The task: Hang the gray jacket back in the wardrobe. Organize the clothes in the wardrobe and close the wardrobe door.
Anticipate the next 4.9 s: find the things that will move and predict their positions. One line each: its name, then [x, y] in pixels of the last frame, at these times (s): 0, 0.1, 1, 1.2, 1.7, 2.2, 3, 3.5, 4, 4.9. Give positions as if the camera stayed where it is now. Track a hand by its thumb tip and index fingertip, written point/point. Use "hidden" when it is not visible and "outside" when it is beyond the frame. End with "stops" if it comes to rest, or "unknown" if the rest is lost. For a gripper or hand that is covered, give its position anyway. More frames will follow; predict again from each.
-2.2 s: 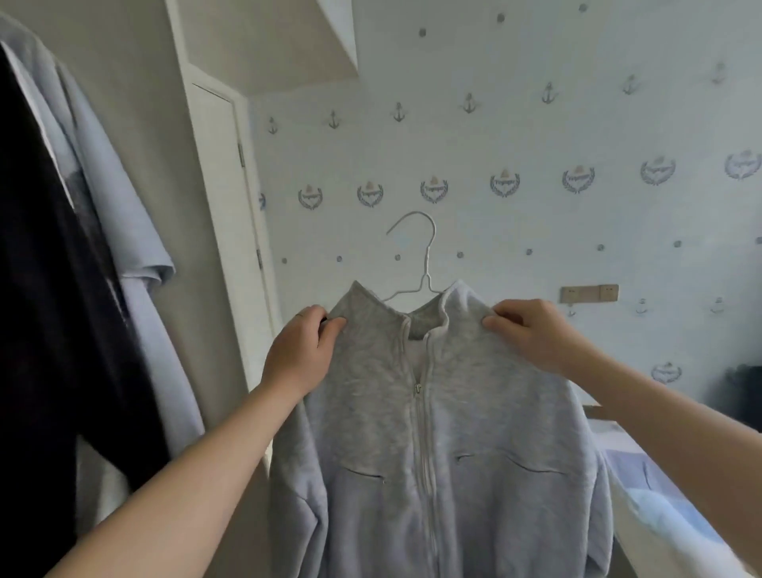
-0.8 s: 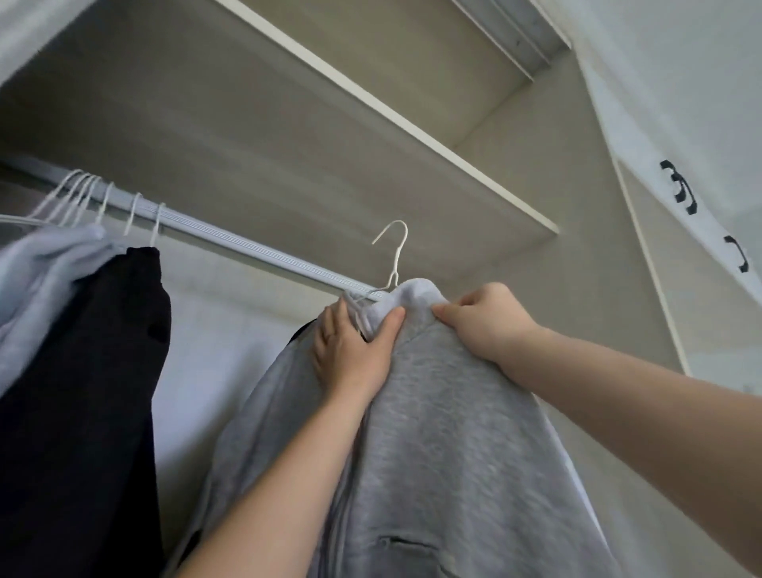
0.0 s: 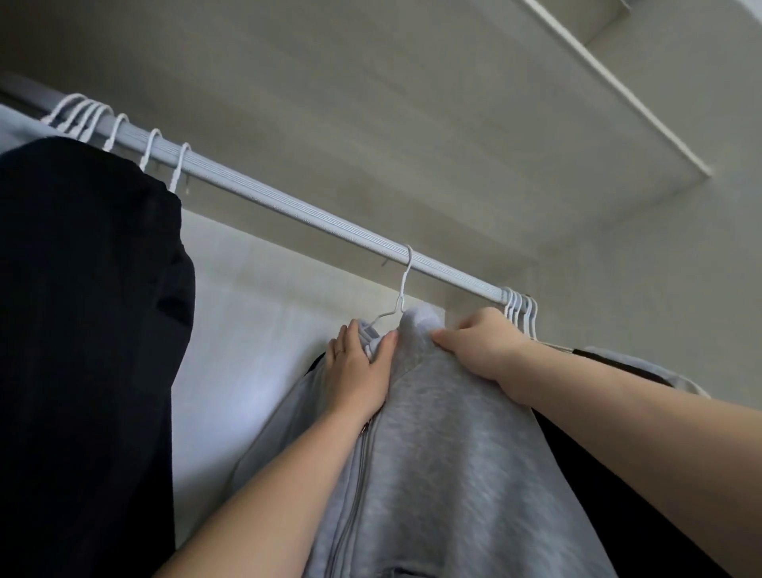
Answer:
gray zip jacket on a hanger: [423, 465] [432, 470] [560, 507] [561, 507] [593, 524] outside stops
bunch of black and light gray clothes on hangers: [89, 358] [89, 358] [89, 358] [89, 358] [89, 358] [29, 562] [181, 524] [321, 478] [286, 469] [350, 520]
bunch of dark and gray trousers on white hangers: [71, 122] [71, 122] [71, 122] [71, 122] [71, 122] [71, 122] [71, 122] outside outside outside
left hand: [388, 331]/[356, 319] [391, 340]/[361, 322] [504, 378]/[483, 371] [509, 378]/[487, 372] [461, 414]/[428, 367] [269, 301]/[268, 209] [231, 265]/[212, 265] [213, 191]/[136, 135] [140, 206]/[153, 228] [234, 195]/[205, 262]
right hand: [433, 333]/[454, 351] [439, 333]/[460, 354] [537, 427]/[534, 348] [540, 426]/[538, 346] [509, 392]/[518, 333] [356, 295]/[363, 257] [320, 233]/[281, 256] [331, 230]/[294, 271] [307, 274]/[271, 288] [276, 261]/[265, 247]

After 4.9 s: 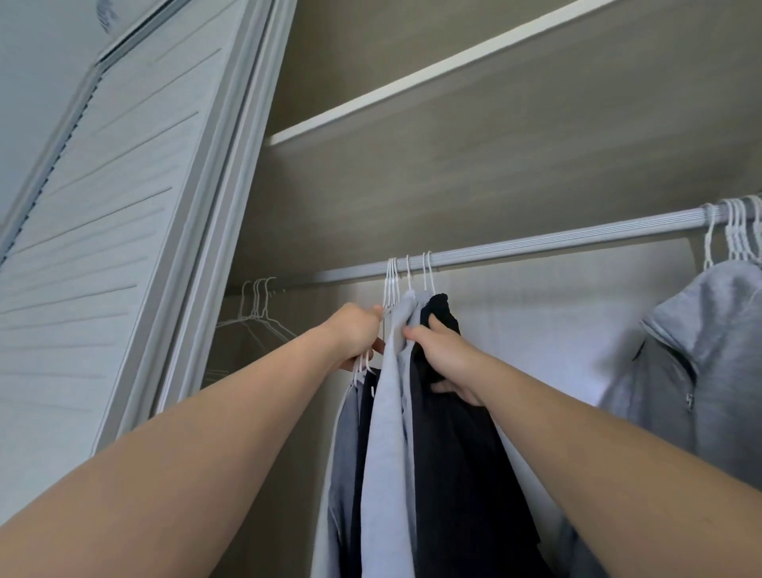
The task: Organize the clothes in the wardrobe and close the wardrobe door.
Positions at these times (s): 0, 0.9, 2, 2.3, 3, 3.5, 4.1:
bunch of black and light gray clothes on hangers: [435, 447] outside outside outside outside hidden hidden
bunch of dark and gray trousers on white hangers: [348, 465] outside outside outside outside hidden hidden
white slatted sliding wardrobe door: [101, 262] outside outside outside outside [11, 388] [214, 386]
left hand: [376, 304]/[379, 338] [119, 300]/[149, 277] [47, 485]/[70, 396] [85, 493]/[99, 398] [187, 545]/[204, 421] outside/[332, 448] outside/[653, 510]
right hand: [402, 326]/[411, 310] [228, 353]/[227, 311] outside/[84, 417] outside/[120, 424] outside/[249, 443] outside/[441, 479] unknown

